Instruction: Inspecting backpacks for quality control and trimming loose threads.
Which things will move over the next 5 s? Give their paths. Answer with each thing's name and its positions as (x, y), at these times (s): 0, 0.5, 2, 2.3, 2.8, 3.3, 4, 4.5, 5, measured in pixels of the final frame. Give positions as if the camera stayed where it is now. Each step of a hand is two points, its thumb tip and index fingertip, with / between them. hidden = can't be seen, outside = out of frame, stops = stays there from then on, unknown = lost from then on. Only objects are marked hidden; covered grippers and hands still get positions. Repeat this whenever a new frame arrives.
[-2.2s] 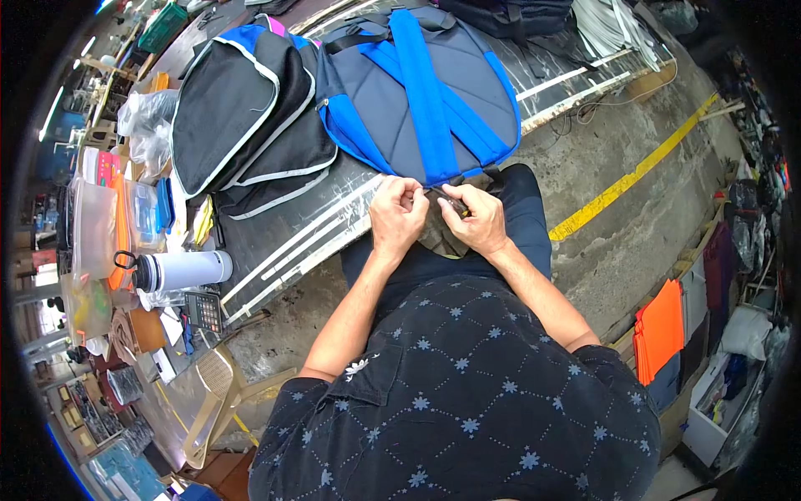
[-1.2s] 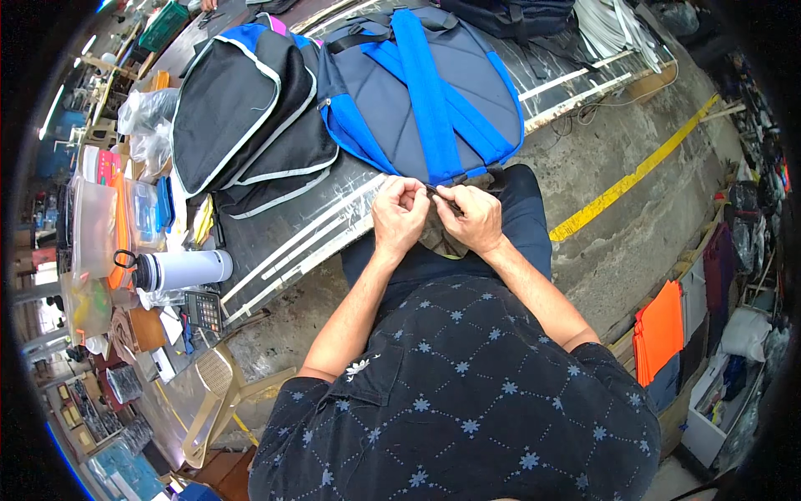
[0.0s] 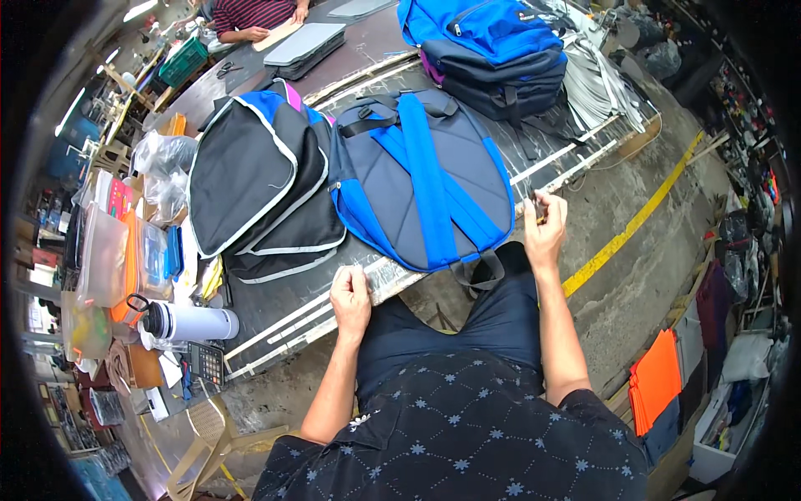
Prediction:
blue and grey backpack: (422, 182) (422, 182) (405, 218) (408, 216) (408, 219) (391, 234) (395, 252) (397, 249) (401, 247)
small thread snips: (539, 208) (519, 184) hidden hidden hidden hidden hidden hidden hidden
left hand: (359, 267)/(363, 280) (377, 271)/(370, 259) (337, 257)/(315, 245) (334, 227)/(306, 209) (296, 226)/(306, 220) (276, 207)/(300, 192) (391, 293)/(376, 290) (423, 319)/(420, 291) (419, 304)/(429, 307)
right hand: (527, 200)/(537, 191) (516, 185)/(526, 167) (527, 197)/(516, 201) (485, 203)/(501, 194) (529, 202)/(512, 181) (483, 214)/(463, 201) (462, 208)/(438, 204) (458, 204)/(441, 194) (451, 224)/(442, 219)

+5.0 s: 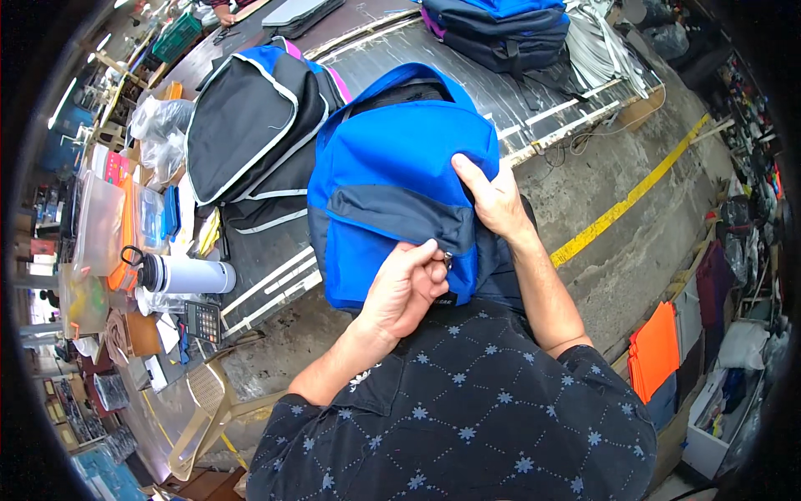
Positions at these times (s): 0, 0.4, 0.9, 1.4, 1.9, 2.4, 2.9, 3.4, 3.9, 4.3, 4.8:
blue and grey backpack: (403, 188) (403, 186) (402, 184) (408, 183) (403, 187) (389, 178) (392, 178) (400, 179) (415, 169) (420, 155) (416, 155)
left hand: (423, 238)/(433, 242) (407, 240)/(419, 239) (412, 240)/(434, 252) (306, 208)/(334, 206) (295, 220)/(332, 188) (378, 193)/(373, 176) (404, 254)/(397, 227) (354, 148)/(354, 163) (352, 102)/(348, 108) (383, 72)/(372, 75) (387, 91)/(377, 95)
right hand: (456, 154)/(445, 153) (456, 154)/(446, 151) (453, 161)/(445, 145) (479, 168)/(463, 148) (483, 144)/(467, 144) (429, 104)/(428, 113) (478, 204)/(486, 190) unknown

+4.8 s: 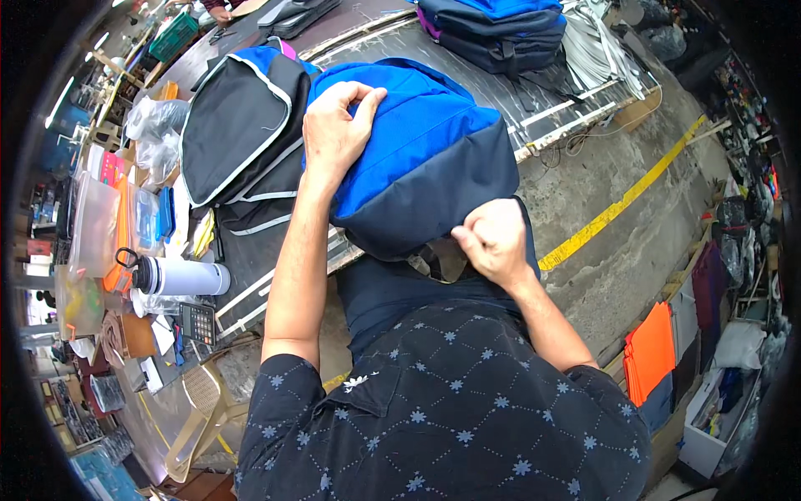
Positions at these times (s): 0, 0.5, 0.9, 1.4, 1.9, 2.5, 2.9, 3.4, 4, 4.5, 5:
blue and grey backpack: (411, 157) (412, 157) (411, 157) (410, 157) (407, 156) (408, 155) (421, 160) (425, 157) (425, 136) hidden outside
left hand: (382, 92)/(371, 96) (390, 107)/(382, 109) (394, 111)/(386, 112) (387, 111)/(379, 113) (381, 101)/(370, 103) (375, 105)/(366, 110) (399, 110)/(409, 100) (318, 176)/(319, 176) (390, 194)/(342, 141) (386, 214)/(379, 196) (396, 222)/(383, 207)
right hand: (455, 227)/(474, 237) (451, 166)/(452, 182) (442, 167)/(444, 189) (446, 179)/(446, 192) (441, 223)/(445, 198) (429, 242)/(427, 223) (440, 250)/(438, 269) (506, 210)/(488, 220) (487, 190)/(473, 174) unknown

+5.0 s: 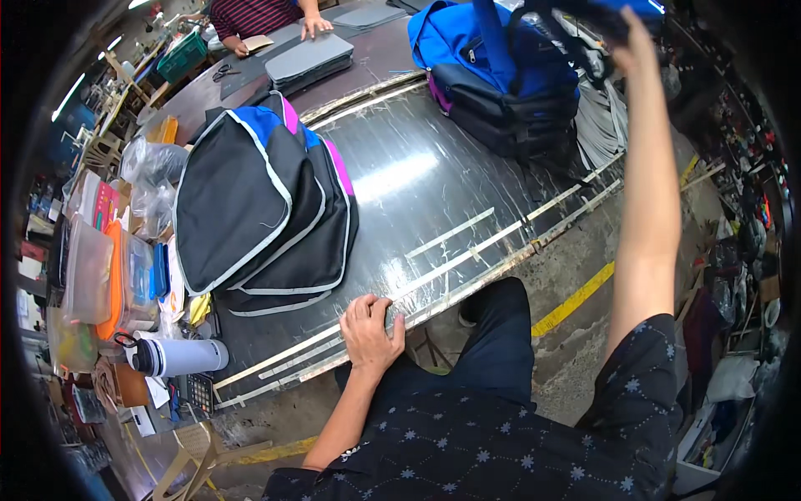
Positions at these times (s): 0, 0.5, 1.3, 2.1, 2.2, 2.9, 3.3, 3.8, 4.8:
blue and grey backpack: (563, 25) (496, 57) (496, 57) (496, 57) (496, 57) (496, 57) hidden hidden hidden
small thread snips: hidden hidden hidden hidden hidden (478, 296) (461, 318) (478, 315) (473, 314)
inside-out black backpack with blue patches: (235, 198) (235, 198) (235, 198) (357, 267) (367, 272) (378, 250) (377, 268) (379, 268) (382, 271)
left hand: (382, 325)/(369, 311) (383, 325)/(369, 311) (381, 314)/(369, 302) (459, 312)/(460, 276) (468, 322)/(464, 281) (442, 316)/(435, 284) (449, 306)/(446, 300) (444, 308)/(440, 307) (447, 308)/(442, 308)
right hand: (578, 6)/(570, 2) (537, 104)/(533, 108) (509, 228)/(510, 222) (521, 280)/(511, 282) (518, 282)/(506, 284) (465, 296)/(471, 293) (456, 326)/(458, 318) (471, 319)/(476, 302) (469, 316)/(473, 301)

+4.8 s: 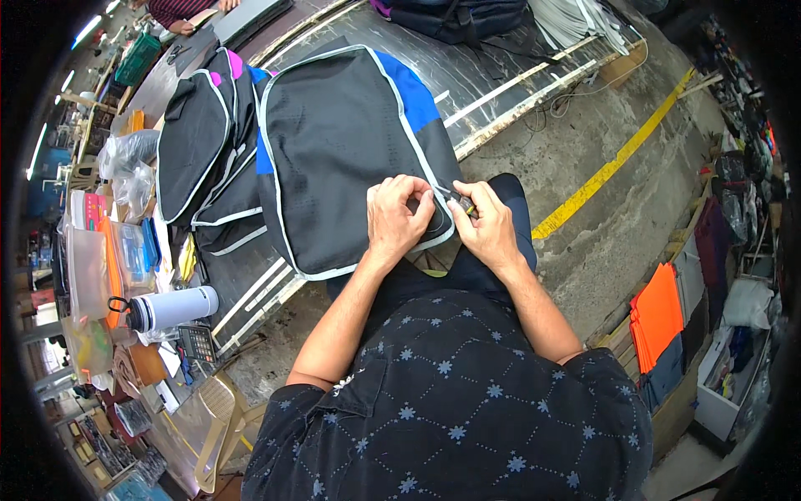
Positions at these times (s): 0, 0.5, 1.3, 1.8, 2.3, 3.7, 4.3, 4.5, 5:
small thread snips: (458, 199) (455, 195) (474, 195) (481, 201) (479, 196) (482, 195) (476, 208) (477, 210) (485, 178)
left hand: (428, 193)/(422, 193) (412, 189)/(411, 188) (448, 198)/(440, 179) (446, 199)/(436, 191) (442, 199)/(436, 197) (433, 189)/(430, 184) (439, 193)/(439, 189) (423, 190)/(425, 185) (290, 198)/(276, 184)
right hand: (454, 202)/(457, 184) (439, 205)/(454, 183) (459, 192)/(452, 195) (464, 194)/(470, 183) (470, 196)/(473, 182) (457, 204)/(466, 193) (449, 218)/(452, 200) (447, 220)/(457, 197) (465, 178)/(462, 172)

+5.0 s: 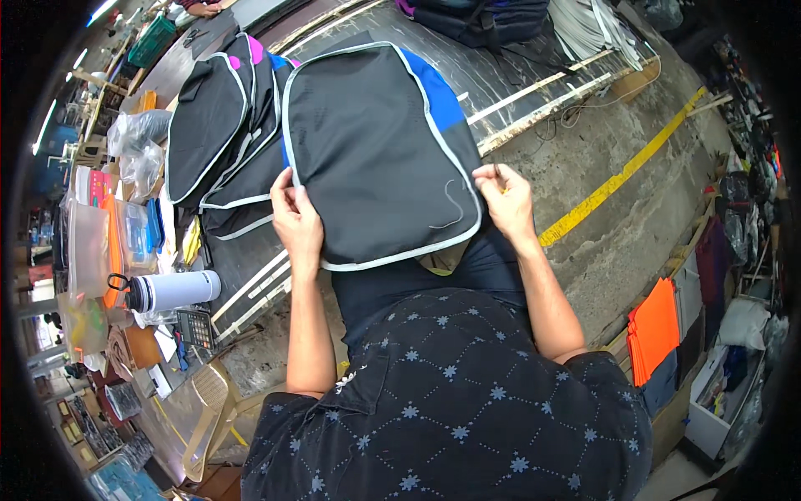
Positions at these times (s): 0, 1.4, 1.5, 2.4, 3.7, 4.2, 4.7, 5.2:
small thread snips: (498, 180) (522, 173) (528, 178) (453, 192) (456, 215) (455, 219) (446, 220) (463, 221)
inside-out black backpack with blue patches: (378, 154) (421, 130) (418, 129) (424, 120) (420, 124) (421, 124) (421, 122) (415, 128)
left hand: (303, 187)/(289, 172) (352, 153)/(346, 143) (347, 153)/(342, 144) (410, 199)/(410, 191) (406, 204)/(402, 200) (409, 207)/(405, 203) (407, 209)/(405, 207) (393, 207)/(393, 200)
right hand: (478, 179)/(475, 173) (505, 168)/(497, 151) (510, 175)/(504, 163) (435, 195)/(434, 198) (444, 219)/(455, 205) (443, 225)/(457, 208) (433, 223)/(446, 208) (438, 218)/(448, 212)

